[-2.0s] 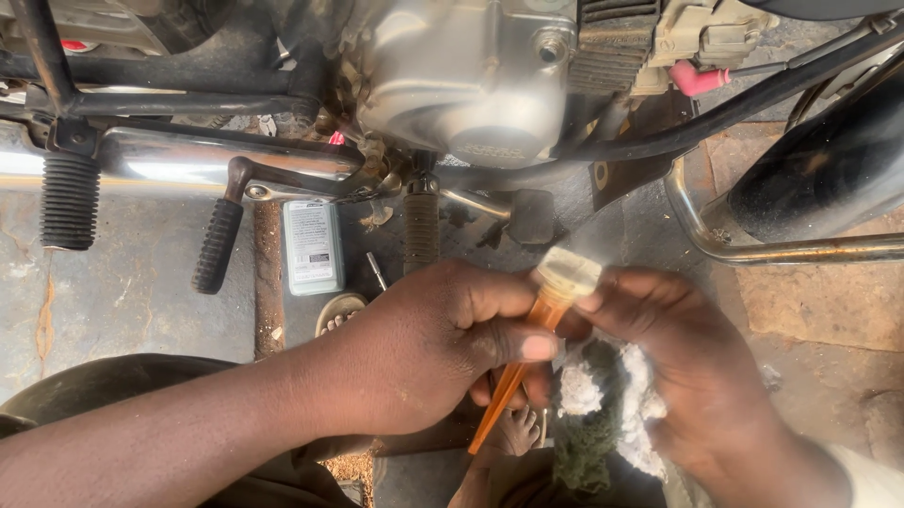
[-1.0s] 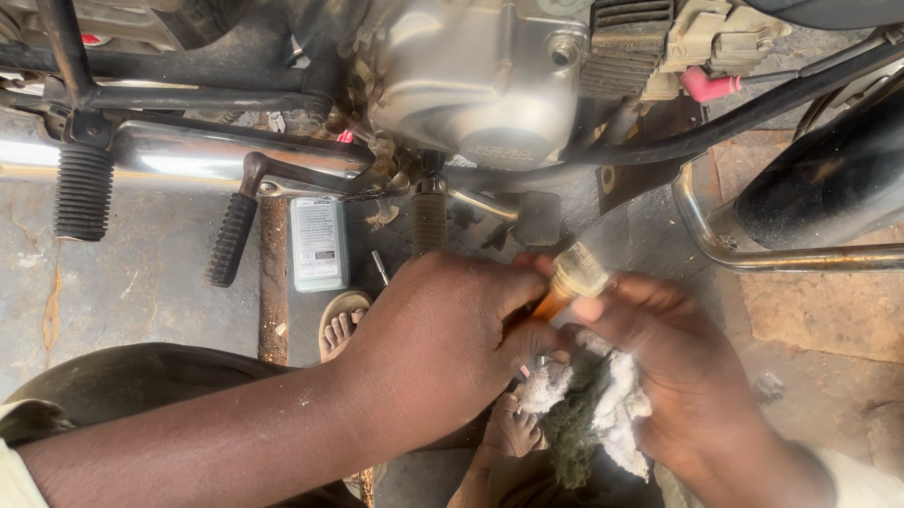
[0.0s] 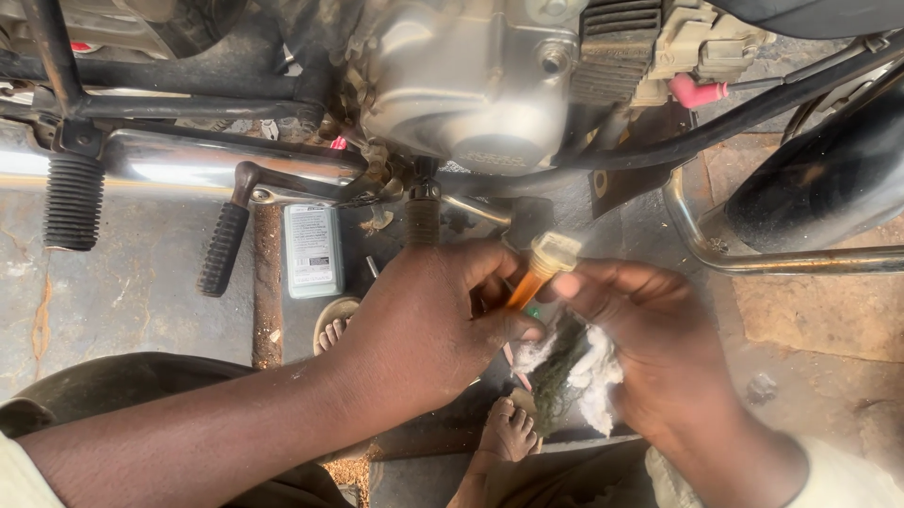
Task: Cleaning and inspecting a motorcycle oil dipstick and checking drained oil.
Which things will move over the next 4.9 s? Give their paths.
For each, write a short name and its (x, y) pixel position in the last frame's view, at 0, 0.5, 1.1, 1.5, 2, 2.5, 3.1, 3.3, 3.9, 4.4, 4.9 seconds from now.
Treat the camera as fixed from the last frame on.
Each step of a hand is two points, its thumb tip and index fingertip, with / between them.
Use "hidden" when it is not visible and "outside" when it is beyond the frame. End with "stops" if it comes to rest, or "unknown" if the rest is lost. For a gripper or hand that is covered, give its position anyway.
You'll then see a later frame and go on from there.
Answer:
orange oil dipstick with pale cap: (520, 299) (519, 319) (530, 332) (533, 337) (514, 326) (532, 339) (524, 333) (520, 310) (522, 302) (535, 316) (530, 309)
white and dark green cleaning rag: (573, 370) (588, 363) (620, 357) (617, 368) (597, 361) (646, 342) (642, 365) (600, 407) (600, 377) (613, 350) (596, 349)
left hand: (543, 333)/(526, 298) (547, 349)/(533, 309) (551, 371)/(552, 333) (551, 375)/(549, 331) (538, 360)/(527, 314) (567, 376)/(529, 351) (552, 360)/(511, 353) (541, 344)/(518, 319) (542, 331)/(517, 310) (549, 345)/(541, 347) (535, 334)/(511, 358)
right hand: (576, 286)/(567, 282) (559, 300)/(563, 287) (562, 310)/(575, 289) (555, 323)/(573, 297) (536, 307)/(553, 286) (616, 293)/(633, 269) (662, 291)/(641, 293) (581, 320)/(578, 286) (585, 296)/(586, 285) (578, 294)/(582, 234) (567, 304)/(568, 256)

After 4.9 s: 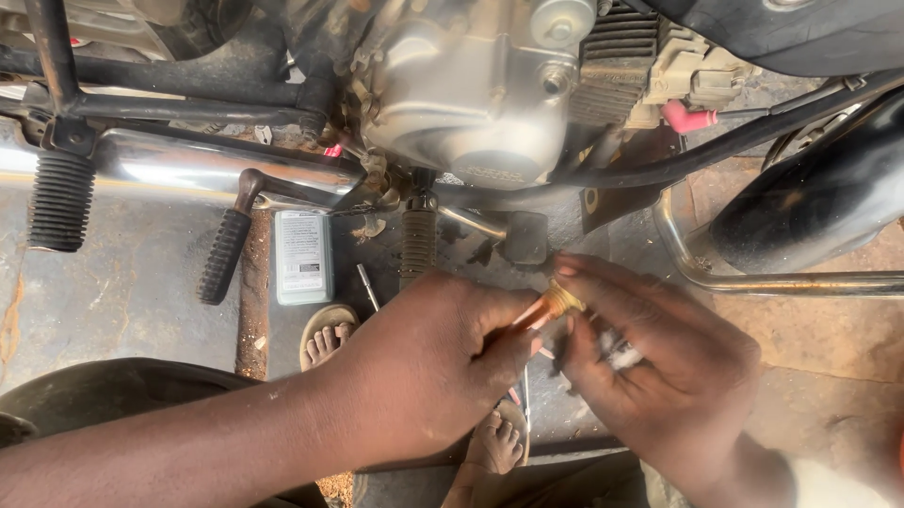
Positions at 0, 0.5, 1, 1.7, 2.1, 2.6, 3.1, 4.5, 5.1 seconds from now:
orange oil dipstick with pale cap: (534, 319) (531, 329) (511, 264) (489, 252) (556, 318) (562, 241) (572, 258) (569, 332) (561, 271)
white and dark green cleaning rag: (600, 360) (581, 386) (602, 374) (634, 392) (610, 400) (613, 404) (607, 400) (618, 377) (623, 368)
left hand: (540, 344)/(515, 368) (523, 365)/(504, 372) (485, 239)/(523, 273) (558, 321)/(557, 302) (574, 357)/(579, 282) (564, 335)/(555, 324) (579, 362)/(540, 334) (566, 371)/(529, 332) (567, 366)/(537, 336)
right hand: (570, 314)/(574, 266) (563, 314)/(564, 289) (586, 304)/(585, 252) (629, 338)/(622, 317) (568, 341)/(581, 322) (572, 343)/(569, 327) (556, 354)/(563, 338) (553, 351)/(575, 335) (562, 355)/(588, 343)

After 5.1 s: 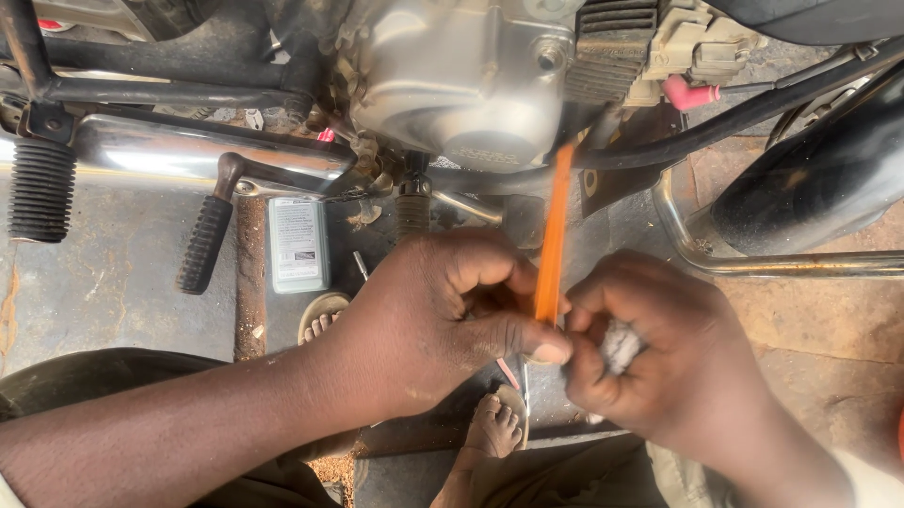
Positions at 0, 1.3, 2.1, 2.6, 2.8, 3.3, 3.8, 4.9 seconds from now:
orange oil dipstick with pale cap: (552, 257) (555, 246) (557, 252) (556, 250) (554, 251) (553, 283) (551, 293) (553, 306)
white and dark green cleaning rag: (616, 356) (602, 397) (589, 403) (602, 391) (620, 351) hidden hidden hidden
left hand: (558, 354)/(528, 324) (554, 346)/(542, 332) (562, 354)/(527, 341) (548, 344)/(554, 319) (548, 337)/(575, 299) (550, 336)/(547, 327) (555, 336)/(537, 345) (554, 344)/(551, 355)
right hand: (554, 342)/(580, 330) (577, 347)/(566, 332) (578, 370)/(553, 346) (585, 330)/(565, 319) (599, 291)/(599, 294) (544, 383)/(551, 354) (541, 382)/(543, 353) (519, 383)/(540, 364)

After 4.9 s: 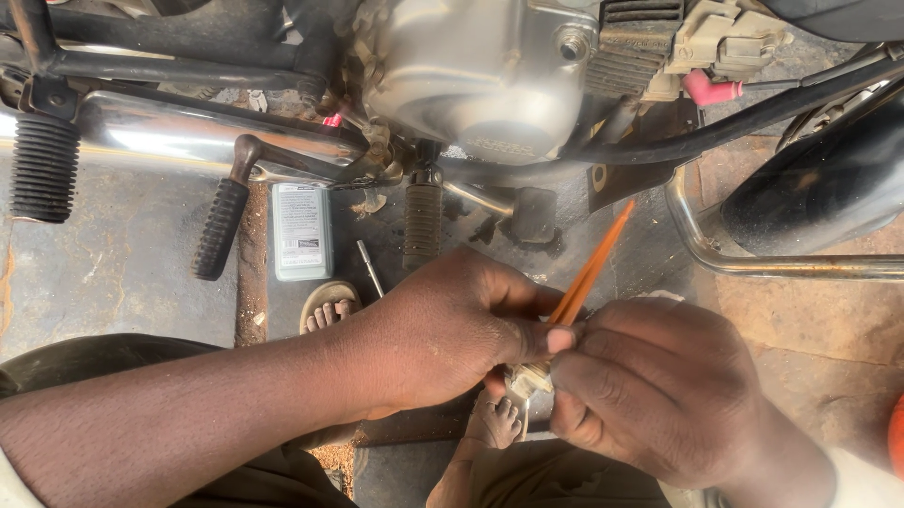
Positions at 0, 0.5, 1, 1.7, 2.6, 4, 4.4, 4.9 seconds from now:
orange oil dipstick with pale cap: (572, 301) (565, 246) (514, 213) (568, 240) (574, 246) (545, 266) (509, 374) (522, 378)
white and dark green cleaning rag: hidden hidden (516, 265) (633, 374) (589, 377) (627, 365) (564, 396) (609, 320)
left hand: (572, 339)/(565, 351) (545, 305)/(565, 295) (517, 274)/(523, 271) (547, 318)/(544, 309) (561, 314)/(529, 293) (553, 320)/(539, 284) (553, 342)/(534, 319) (536, 360)/(537, 337)
right hand: (537, 377)/(560, 359) (613, 302)/(625, 301) (551, 338)/(532, 313) (578, 328)/(575, 315) (557, 342)/(561, 330) (609, 283)/(581, 256) (574, 311)/(551, 260) (653, 210)/(600, 225)

